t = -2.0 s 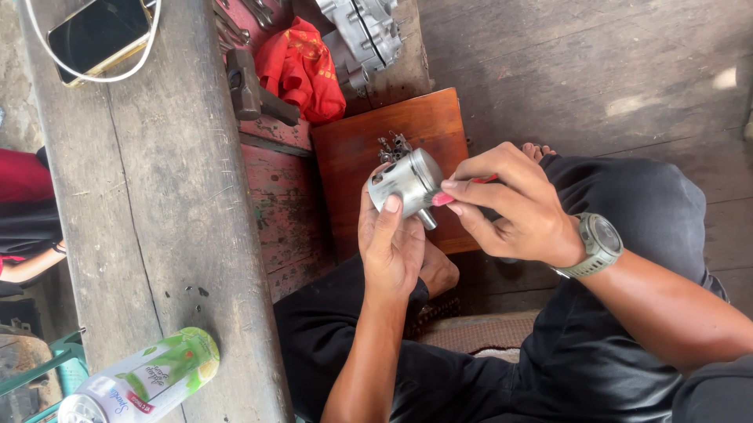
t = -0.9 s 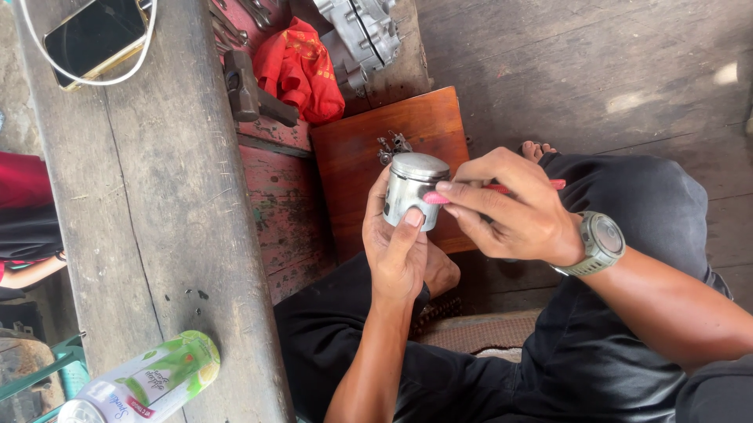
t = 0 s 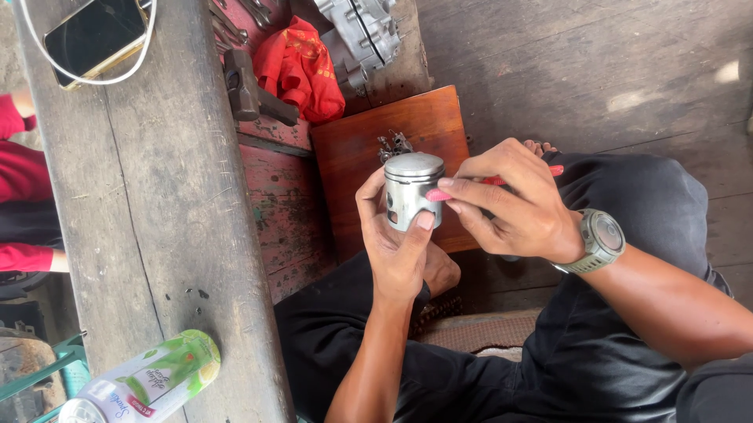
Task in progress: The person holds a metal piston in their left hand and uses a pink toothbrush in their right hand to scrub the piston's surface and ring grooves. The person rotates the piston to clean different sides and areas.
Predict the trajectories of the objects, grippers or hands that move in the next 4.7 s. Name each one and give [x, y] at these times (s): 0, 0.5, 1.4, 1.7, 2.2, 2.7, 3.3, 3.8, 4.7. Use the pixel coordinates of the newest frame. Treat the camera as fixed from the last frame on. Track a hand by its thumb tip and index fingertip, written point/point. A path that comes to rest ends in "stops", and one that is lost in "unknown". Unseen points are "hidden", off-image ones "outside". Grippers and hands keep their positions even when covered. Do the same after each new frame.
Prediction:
pink toothbrush: [494, 181] [491, 190] [486, 185] [483, 190] [490, 181] [484, 192] [490, 182] [493, 178] [494, 177]
left hand: [428, 216]/[387, 168] [444, 217]/[379, 167] [437, 207]/[379, 169] stops
right hand: [454, 192]/[440, 187] [451, 206]/[440, 201] [453, 199]/[444, 196] [450, 206]/[441, 203] [455, 196]/[446, 188] [448, 213]/[437, 205] [451, 198]/[442, 190] [457, 192]/[448, 185] [456, 190]/[450, 185]

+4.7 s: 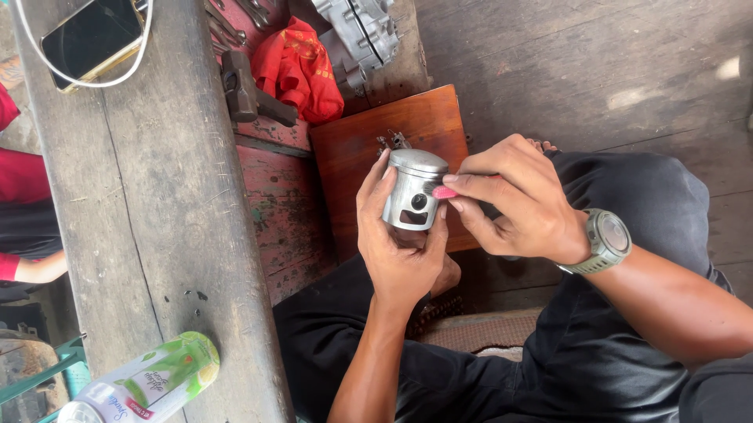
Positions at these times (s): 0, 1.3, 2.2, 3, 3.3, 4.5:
left hand: [438, 205]/[390, 169] [445, 206]/[398, 168] [447, 204]/[398, 168] [444, 203]/[395, 167] [444, 204]/[395, 166] [453, 212]/[392, 160]
right hand: [454, 191]/[448, 186] [454, 191]/[448, 183] [448, 207]/[439, 199] [453, 195]/[444, 188] [452, 194]/[443, 185] [447, 202]/[438, 190]

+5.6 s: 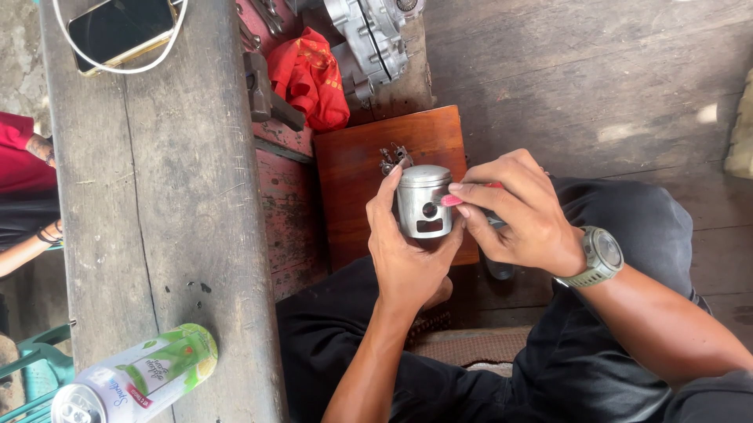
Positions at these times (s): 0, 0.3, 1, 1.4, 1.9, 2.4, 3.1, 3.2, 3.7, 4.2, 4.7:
pink toothbrush: [494, 186] [488, 195] [484, 199] [487, 197] [492, 190] [485, 199] [489, 194] [484, 201] [484, 200] [489, 193] [482, 201]
left hand: [463, 218]/[395, 167] [460, 218]/[393, 168] [447, 216]/[395, 165] stops
right hand: [461, 201]/[453, 194] [455, 211]/[447, 208] [454, 218]/[441, 217] [455, 214]/[441, 214] [461, 206]/[448, 204] [456, 217]/[442, 216] [458, 209]/[447, 208] [455, 217]/[441, 218] [454, 214]/[442, 215] [458, 208]/[447, 207] [454, 216]/[441, 217]

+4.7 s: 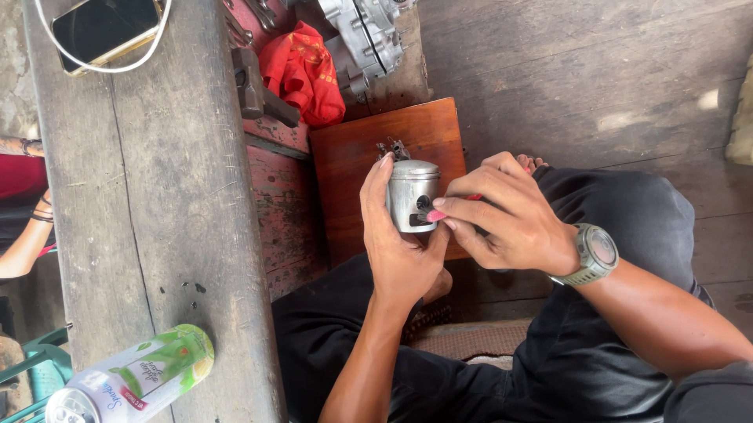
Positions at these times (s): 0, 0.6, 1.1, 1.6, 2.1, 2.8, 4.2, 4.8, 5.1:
silver metal piston: [413, 195] [416, 197] [418, 197] [418, 197] [420, 197] [420, 197] [414, 196] [423, 199] [429, 199]
pink toothbrush: [476, 195] [482, 189] [480, 192] [485, 185] [478, 196] [479, 194] [483, 188] [495, 182] [498, 180]
left hand: [444, 212]/[386, 159] [447, 211]/[389, 160] [449, 213]/[392, 160] [448, 211]/[390, 160] [451, 214]/[394, 159] [451, 215]/[395, 158] [445, 214]/[389, 160] [450, 218]/[401, 165] [448, 226]/[416, 166]
right hand: [449, 212]/[435, 212] [453, 204]/[440, 203] [452, 210]/[439, 208] [455, 200]/[442, 198] [449, 212]/[435, 210] [450, 210]/[437, 210] [452, 205]/[439, 204] [454, 206]/[439, 215] [453, 204]/[441, 214]

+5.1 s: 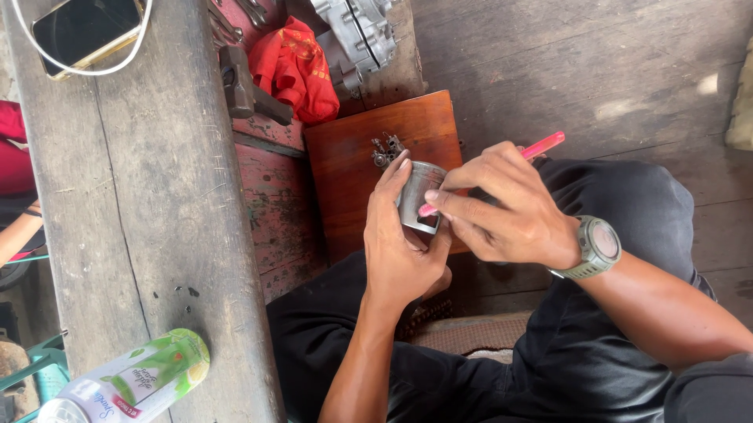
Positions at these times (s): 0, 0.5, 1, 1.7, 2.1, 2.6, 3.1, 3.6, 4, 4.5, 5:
silver metal piston: [422, 195] [421, 203] [426, 210] stops
pink toothbrush: [492, 174] [496, 165] [491, 156] [483, 149] [477, 158] [489, 148] [483, 154] [478, 157] [490, 146] [484, 151] [492, 148]
left hand: [443, 221]/[407, 162] [440, 232]/[408, 176] [438, 242]/[422, 184] [445, 246]/[424, 189] [443, 247]/[424, 191] [444, 245]/[423, 190] [442, 244]/[420, 189] [443, 245]/[424, 190] [442, 243]/[422, 186] stops
right hand: [446, 200]/[434, 210] [457, 189]/[437, 198] [457, 187]/[437, 201] [454, 183]/[437, 195] [450, 199]/[433, 211] [458, 180]/[443, 185] [453, 189]/[433, 206] [450, 197]/[433, 213] [470, 173]/[438, 189] [466, 178]/[436, 196] [473, 168]/[442, 177]

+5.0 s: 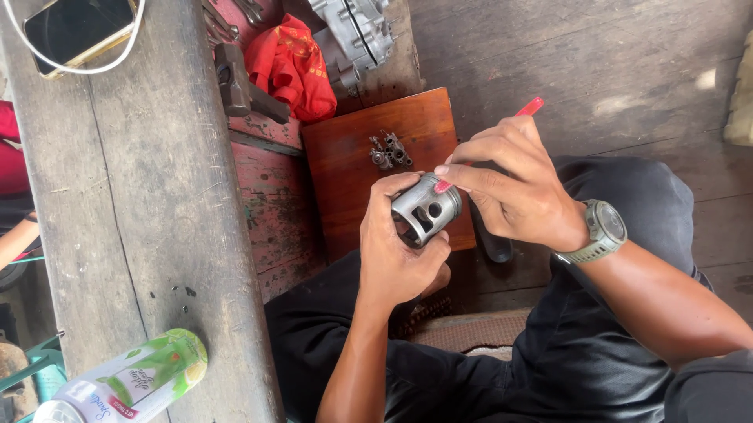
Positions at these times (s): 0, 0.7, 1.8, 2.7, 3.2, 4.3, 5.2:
silver metal piston: [426, 209] [423, 204] [422, 202] [423, 203] [422, 203] [421, 205] [501, 163]
pink toothbrush: [489, 145] [488, 146] [490, 144] [490, 143] [488, 147] [482, 151] [630, 96]
left hand: [439, 237]/[416, 182] [439, 231]/[411, 176] [438, 230]/[411, 174] [439, 229]/[412, 175] [440, 231]/[411, 175] [438, 233]/[411, 177] [524, 214]/[490, 106]
right hand: [470, 165]/[439, 174] [467, 167]/[439, 170] [469, 165]/[443, 163] [466, 165]/[443, 163] [466, 170]/[441, 167] [458, 177]/[427, 188] [583, 141]/[543, 111]

